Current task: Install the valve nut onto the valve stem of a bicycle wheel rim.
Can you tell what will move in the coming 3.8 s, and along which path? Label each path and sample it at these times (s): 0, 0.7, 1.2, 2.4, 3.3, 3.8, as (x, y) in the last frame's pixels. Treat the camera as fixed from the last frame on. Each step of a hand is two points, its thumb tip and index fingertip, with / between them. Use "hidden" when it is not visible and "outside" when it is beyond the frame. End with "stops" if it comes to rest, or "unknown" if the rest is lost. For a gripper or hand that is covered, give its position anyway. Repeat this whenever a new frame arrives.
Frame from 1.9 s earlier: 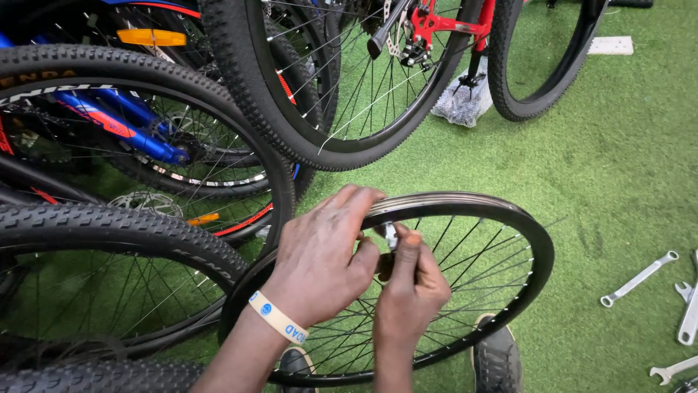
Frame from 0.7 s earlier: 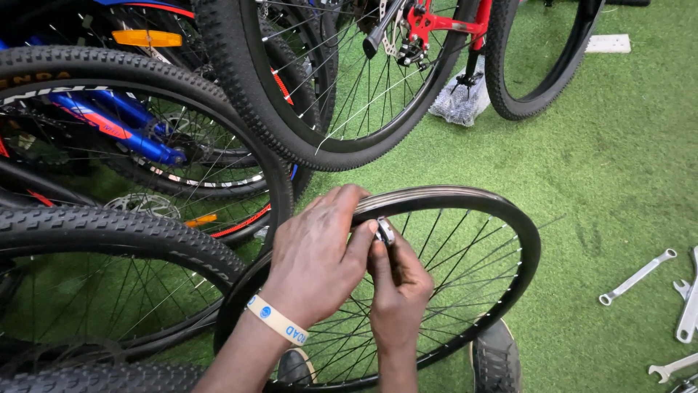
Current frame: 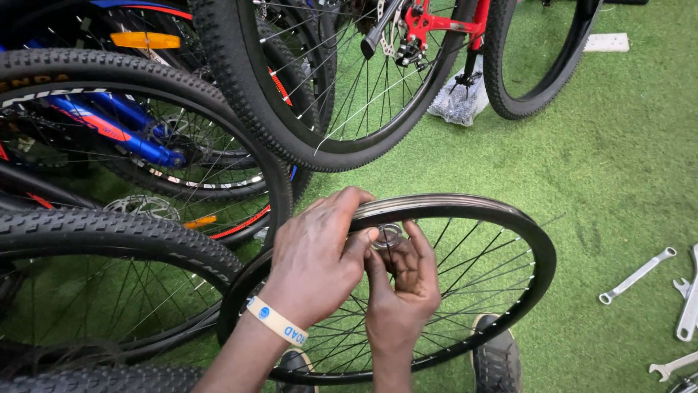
left hand: (370, 232)/(369, 207) (364, 226)/(361, 207) (367, 228)/(369, 203) (340, 239)/(359, 206) (370, 237)/(360, 206) (363, 230)/(357, 209)
right hand: (368, 253)/(407, 222) (388, 241)/(385, 223) (374, 249)/(393, 222) (359, 249)/(379, 220) (385, 239)/(361, 244) (365, 254)/(389, 219)

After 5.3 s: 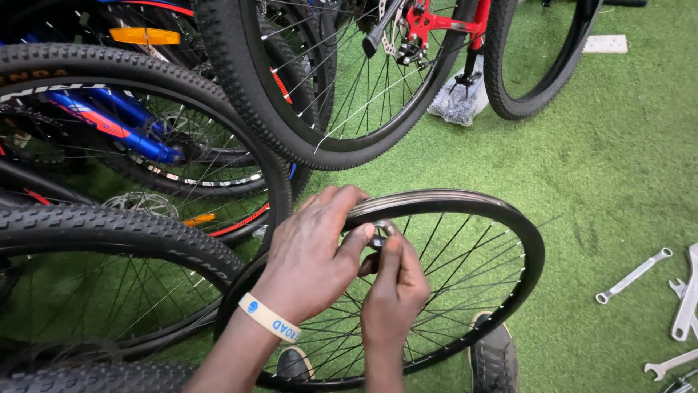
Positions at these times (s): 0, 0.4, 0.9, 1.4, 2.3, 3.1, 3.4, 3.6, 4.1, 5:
right hand: (390, 242)/(376, 226) (387, 237)/(365, 264) (382, 242)/(379, 222) (379, 243)/(381, 221) (387, 239)/(358, 246) (398, 239)/(401, 223) (393, 246)/(387, 225) (363, 257)/(394, 224) (391, 231)/(386, 216) (393, 236)/(392, 217)

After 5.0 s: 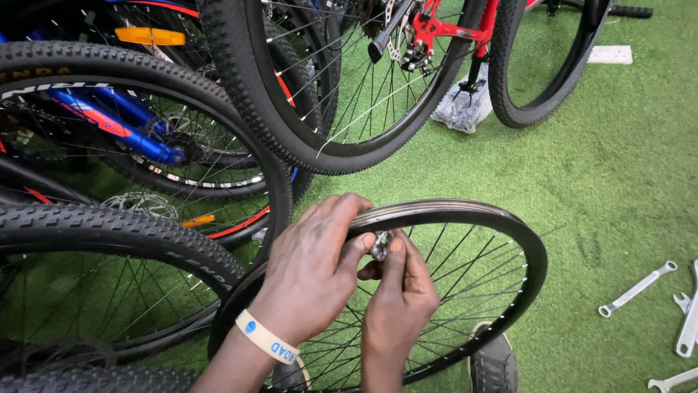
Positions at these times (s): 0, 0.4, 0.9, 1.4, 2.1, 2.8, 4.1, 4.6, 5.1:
left hand: (365, 237)/(367, 214) (359, 246)/(363, 215) (366, 246)/(360, 217) (353, 245)/(359, 215) (356, 248)/(360, 217) (354, 255)/(361, 226) (365, 238)/(356, 217) (367, 248)/(372, 224) (369, 250)/(369, 220)
right hand: (394, 245)/(394, 226) (396, 240)/(354, 250) (382, 241)/(364, 242) (367, 261)/(384, 237) (363, 263)/(379, 244) (379, 259)/(387, 247) (351, 276)/(389, 227) (396, 247)/(391, 232) (367, 275)/(398, 236)

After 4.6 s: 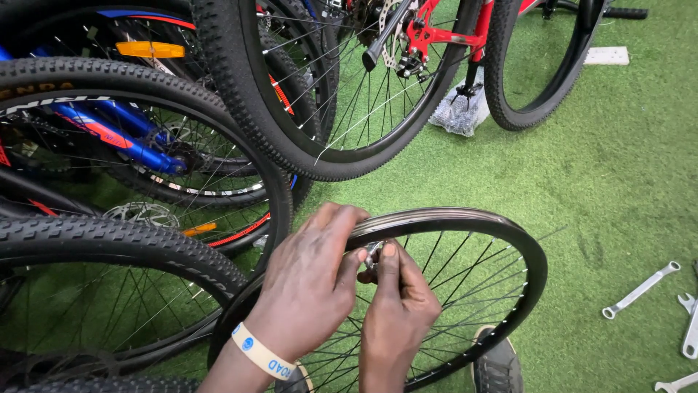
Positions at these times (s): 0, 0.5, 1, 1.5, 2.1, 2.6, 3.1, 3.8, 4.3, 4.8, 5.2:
small round silver spoke wrench: (374, 255) (377, 256) (377, 258) (380, 255) (376, 258) (373, 256) (376, 258) (384, 256) (376, 257) (428, 266) (407, 249)
left hand: (359, 252)/(364, 228) (361, 254)/(361, 225) (364, 248)/(366, 230) (346, 259)/(370, 223) (352, 263)/(362, 233) (356, 261)/(362, 226) (356, 258)/(366, 229) (371, 253)/(362, 228) (354, 262)/(365, 232) (376, 249)/(362, 225) (380, 247)/(357, 227)
right hand: (388, 250)/(384, 236) (360, 278)/(391, 239) (390, 257)/(376, 242) (368, 265)/(366, 248) (387, 257)/(377, 247) (366, 270)/(373, 244) (361, 280)/(392, 244) (380, 271)/(390, 244) (390, 256)/(366, 253) (415, 280)/(419, 272) (393, 268)/(403, 254)

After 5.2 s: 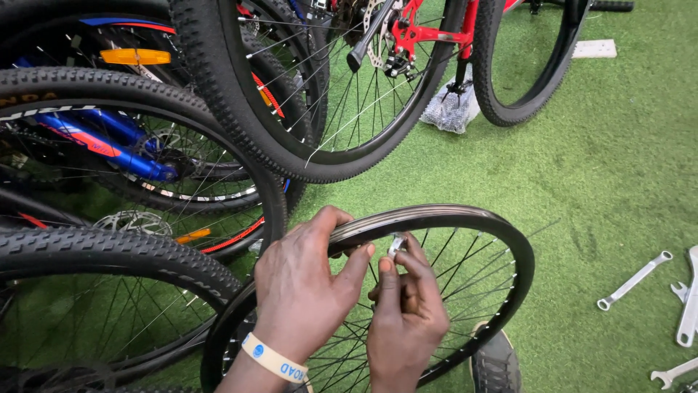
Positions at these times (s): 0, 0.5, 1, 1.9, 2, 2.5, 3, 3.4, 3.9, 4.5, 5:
small round silver spoke wrench: (396, 247) (390, 256) (387, 259) (381, 247) (377, 246) (375, 242) (369, 241) (381, 251) (369, 246) (374, 251) (379, 247)
left hand: (368, 246)/(346, 227) (376, 230)/(338, 249) (383, 235)/(347, 254) (371, 227)/(337, 243) (370, 226)/(335, 242) (368, 226)/(332, 242) (363, 226)/(362, 208) (376, 234)/(378, 217) (360, 229)/(363, 216) (366, 234)/(368, 217) (364, 229)/(361, 211)
right hand: (382, 267)/(392, 252) (384, 275)/(385, 265) (372, 278)/(385, 269) (373, 265)/(389, 243) (370, 265)/(387, 241) (377, 261)/(379, 244) (342, 266)/(366, 223) (389, 247)/(392, 224) (380, 248)/(358, 237) (388, 244)/(358, 227) (370, 256)/(366, 229)

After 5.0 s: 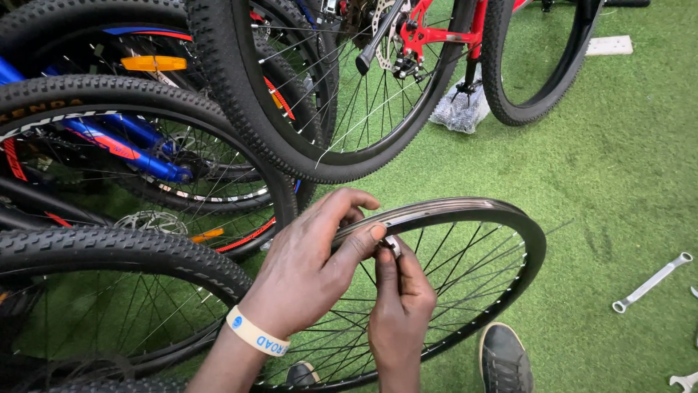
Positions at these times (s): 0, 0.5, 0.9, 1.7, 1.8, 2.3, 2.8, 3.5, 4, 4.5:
small round silver spoke wrench: (390, 247) (385, 247) (388, 242) (385, 250) (385, 248) (381, 246) (385, 243) (379, 242) (376, 240) (373, 242)
left hand: (376, 228)/(373, 210) (376, 227)/(376, 215) (376, 225)/(376, 210) (377, 232)/(390, 209) (377, 231)/(380, 215) (372, 227)/(376, 212) (372, 228)/(379, 206) (372, 228)/(378, 206) (366, 228)/(367, 214) (364, 221)/(362, 216)
right hand: (382, 255)/(377, 229) (366, 262)/(389, 222) (393, 248)/(379, 223) (396, 252)/(366, 242) (378, 253)/(368, 231) (387, 247)/(379, 224) (397, 246)/(365, 244) (376, 251)/(375, 221) (370, 251)/(374, 229) (378, 252)/(372, 235)

